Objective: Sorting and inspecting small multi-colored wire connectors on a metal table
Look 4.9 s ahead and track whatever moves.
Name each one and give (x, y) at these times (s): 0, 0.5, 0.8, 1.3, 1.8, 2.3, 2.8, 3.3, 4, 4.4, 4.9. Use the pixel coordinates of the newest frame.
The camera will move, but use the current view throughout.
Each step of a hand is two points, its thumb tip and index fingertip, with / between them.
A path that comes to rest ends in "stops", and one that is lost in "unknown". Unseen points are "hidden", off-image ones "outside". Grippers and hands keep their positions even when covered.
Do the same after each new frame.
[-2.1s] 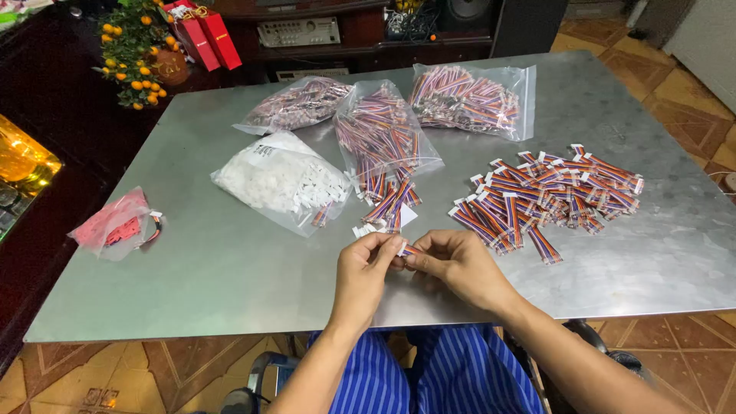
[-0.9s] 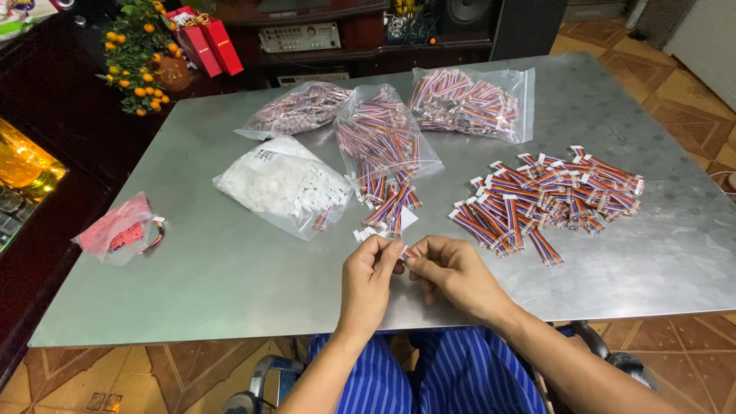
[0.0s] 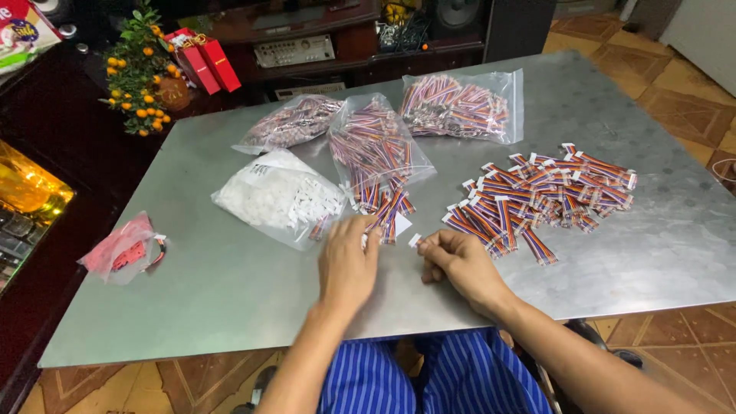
multicolored ribbon cable with white plug: (421, 244) (421, 242) (418, 237) (442, 236) (468, 235) stops
multicolored ribbon cable: hidden hidden (367, 207) (399, 248) (413, 261) (414, 292) (398, 274) (417, 248) (404, 252) (404, 254) (412, 255)
small white plastic connector: hidden hidden hidden hidden hidden hidden hidden (366, 241) (393, 245) (396, 249) (403, 253)
left hand: (375, 230)/(376, 222) (360, 221)/(369, 222) (370, 228)/(363, 212) (398, 270)/(380, 241) (412, 285)/(391, 239) (404, 264)/(404, 263) (393, 264)/(394, 270) (371, 252)/(361, 253) (389, 244)/(393, 234) (393, 247)/(398, 237) (397, 251)/(401, 242)
right hand: (419, 246)/(417, 257) (420, 246)/(418, 257) (419, 239)/(418, 247) (420, 242)/(421, 232) (408, 264)/(410, 265) (400, 277)/(408, 285) (398, 272)/(401, 285) (412, 248)/(414, 256) (405, 256)/(406, 263) (406, 257)/(407, 266) (414, 254)/(414, 267)

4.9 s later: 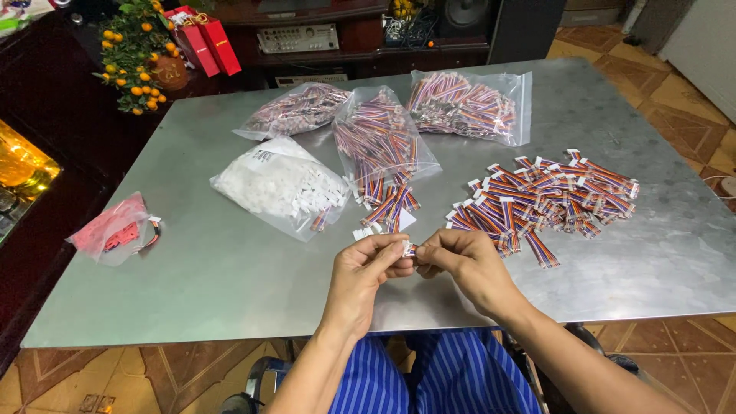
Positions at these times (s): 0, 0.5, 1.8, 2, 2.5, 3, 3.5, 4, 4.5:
multicolored ribbon cable: (416, 251) (420, 252) (415, 253) (413, 253) (406, 261) (405, 256) (443, 225) hidden hidden
small white plastic connector: (407, 248) (411, 249) (407, 249) (404, 249) (402, 257) (400, 251) (436, 220) hidden hidden
left hand: (401, 246)/(405, 237) (406, 254)/(407, 239) (403, 254)/(408, 242) (400, 241)/(407, 240) (400, 249)/(403, 265) (395, 245)/(397, 265) (387, 238)/(384, 232) (366, 213)/(369, 214) (359, 204)/(364, 193)
right hand: (418, 250)/(418, 263) (422, 254)/(424, 263) (412, 260)/(416, 265) (412, 258)/(415, 263) (406, 253)/(409, 268) (403, 258)/(408, 271) (439, 230)/(437, 224) (441, 240)/(441, 223) (452, 237)/(450, 224)

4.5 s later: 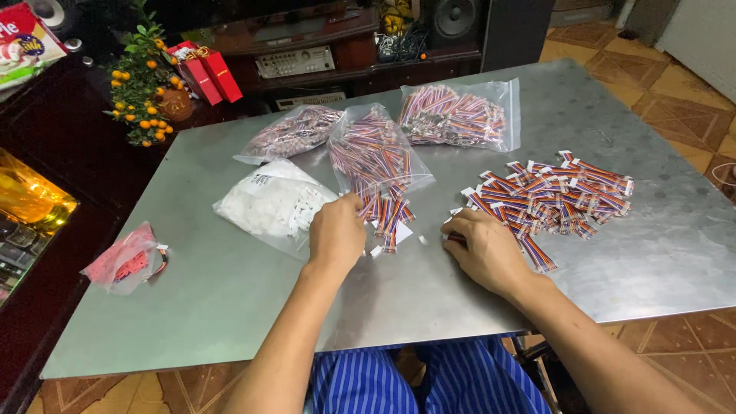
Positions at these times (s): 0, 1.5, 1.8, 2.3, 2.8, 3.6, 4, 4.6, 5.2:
multicolored ribbon cable: hidden (421, 300) (411, 267) (455, 222) (413, 255) (402, 268) stops
small white plastic connector: (422, 239) (422, 239) (422, 239) (403, 250) (385, 259) (386, 267) stops
left hand: (354, 221)/(359, 209) (414, 270)/(414, 271) (403, 256)/(401, 262) (442, 250)/(430, 240) (384, 261)/(392, 254) (389, 263)/(395, 253) (390, 266)/(396, 256) (393, 276)/(396, 259) (395, 273)/(399, 258)
right hand: (449, 247)/(446, 234) (405, 282)/(418, 293) (411, 267)/(410, 277) (452, 221)/(452, 228) (417, 257)/(416, 262) (405, 272)/(407, 279) (406, 271)/(409, 281) (408, 275)/(412, 283) (406, 270)/(408, 277)

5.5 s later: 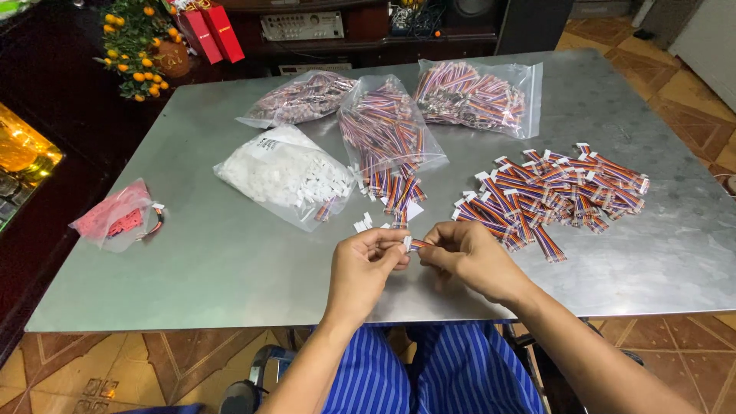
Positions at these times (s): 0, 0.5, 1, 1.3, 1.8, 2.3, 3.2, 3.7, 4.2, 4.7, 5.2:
multicolored ribbon cable: (422, 245) (422, 244) (422, 244) (416, 242) (412, 244) (410, 253) (414, 247) (415, 248) (429, 263) (420, 270) (423, 269)
left hand: (403, 249)/(409, 235) (402, 246)/(406, 232) (406, 248)/(410, 232) (402, 244)/(406, 229) (399, 245)/(405, 233) (403, 237)/(408, 240) (401, 235)/(402, 256) (401, 233)/(402, 255) (398, 232)/(407, 227) (405, 249)/(408, 229) (406, 249)/(409, 230)
right hand: (417, 256)/(422, 262) (412, 258)/(420, 262) (413, 255)/(421, 262) (413, 248)/(418, 255) (413, 246)/(416, 252) (410, 245)/(411, 251) (408, 251)/(408, 260) (408, 251)/(407, 260) (417, 249)/(413, 255) (407, 257)/(408, 264) (407, 262)/(415, 266)

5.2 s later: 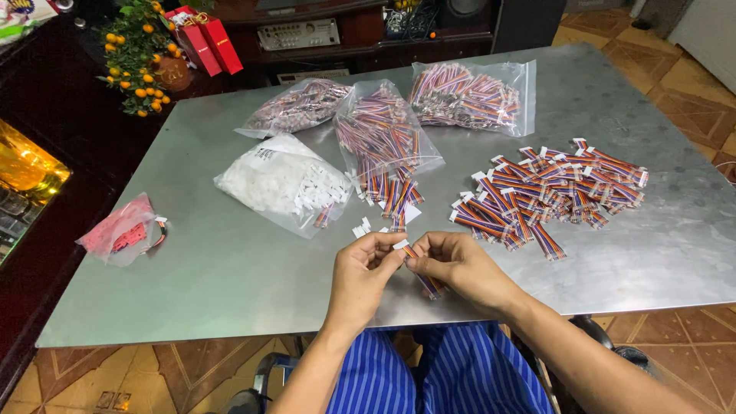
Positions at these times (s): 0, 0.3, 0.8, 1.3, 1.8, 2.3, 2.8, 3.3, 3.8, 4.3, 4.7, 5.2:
multicolored ribbon cable: (420, 271) (420, 278) (415, 270) (467, 203) (470, 210) (472, 217) (476, 225) (476, 225) (476, 225) hidden hidden hidden
small white plastic connector: (400, 244) (403, 248) (398, 242) (460, 199) (457, 204) (455, 209) (451, 214) (451, 214) (451, 214) hidden hidden hidden
multicolored ribbon cable: hidden hidden hidden hidden (429, 191) (419, 217) (413, 239) (420, 252) (420, 255) (414, 282) (417, 281) (420, 284)
left hand: (403, 253)/(405, 233) (406, 256)/(411, 237) (399, 251)/(402, 232) (401, 214)/(392, 206) (412, 200)/(410, 204) (411, 256)/(408, 256) (412, 271)/(414, 282) (419, 273)/(421, 284) (419, 276)/(421, 286) (408, 250)/(407, 258) (408, 252)/(405, 255) (413, 256)/(410, 258)
right hand: (404, 266)/(412, 269) (406, 267)/(413, 271) (402, 269)/(403, 268) (467, 210)/(472, 189) (462, 193)/(458, 182) (416, 241)/(425, 242) (408, 258)/(411, 263) (414, 248)/(425, 256) (413, 248)/(423, 257) (400, 265)/(411, 275) (401, 264)/(418, 275) (402, 269)/(420, 279)

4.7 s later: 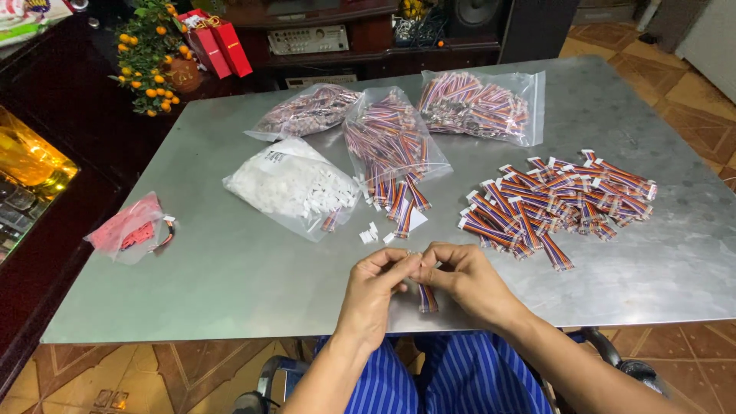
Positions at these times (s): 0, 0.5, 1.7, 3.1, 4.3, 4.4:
multicolored ribbon cable: (425, 289) (428, 292) (430, 243) (421, 258) stops
small white plastic connector: (389, 238) (389, 238) (388, 233) (412, 255) stops
left hand: (417, 259)/(414, 262) (422, 263)/(419, 265) (392, 237)/(389, 233) (409, 251)/(413, 243) (412, 262)/(416, 248) (410, 261)/(414, 248)
right hand: (410, 271)/(427, 283) (411, 276)/(428, 287) (431, 247)/(432, 251) (427, 258)/(427, 269) stops

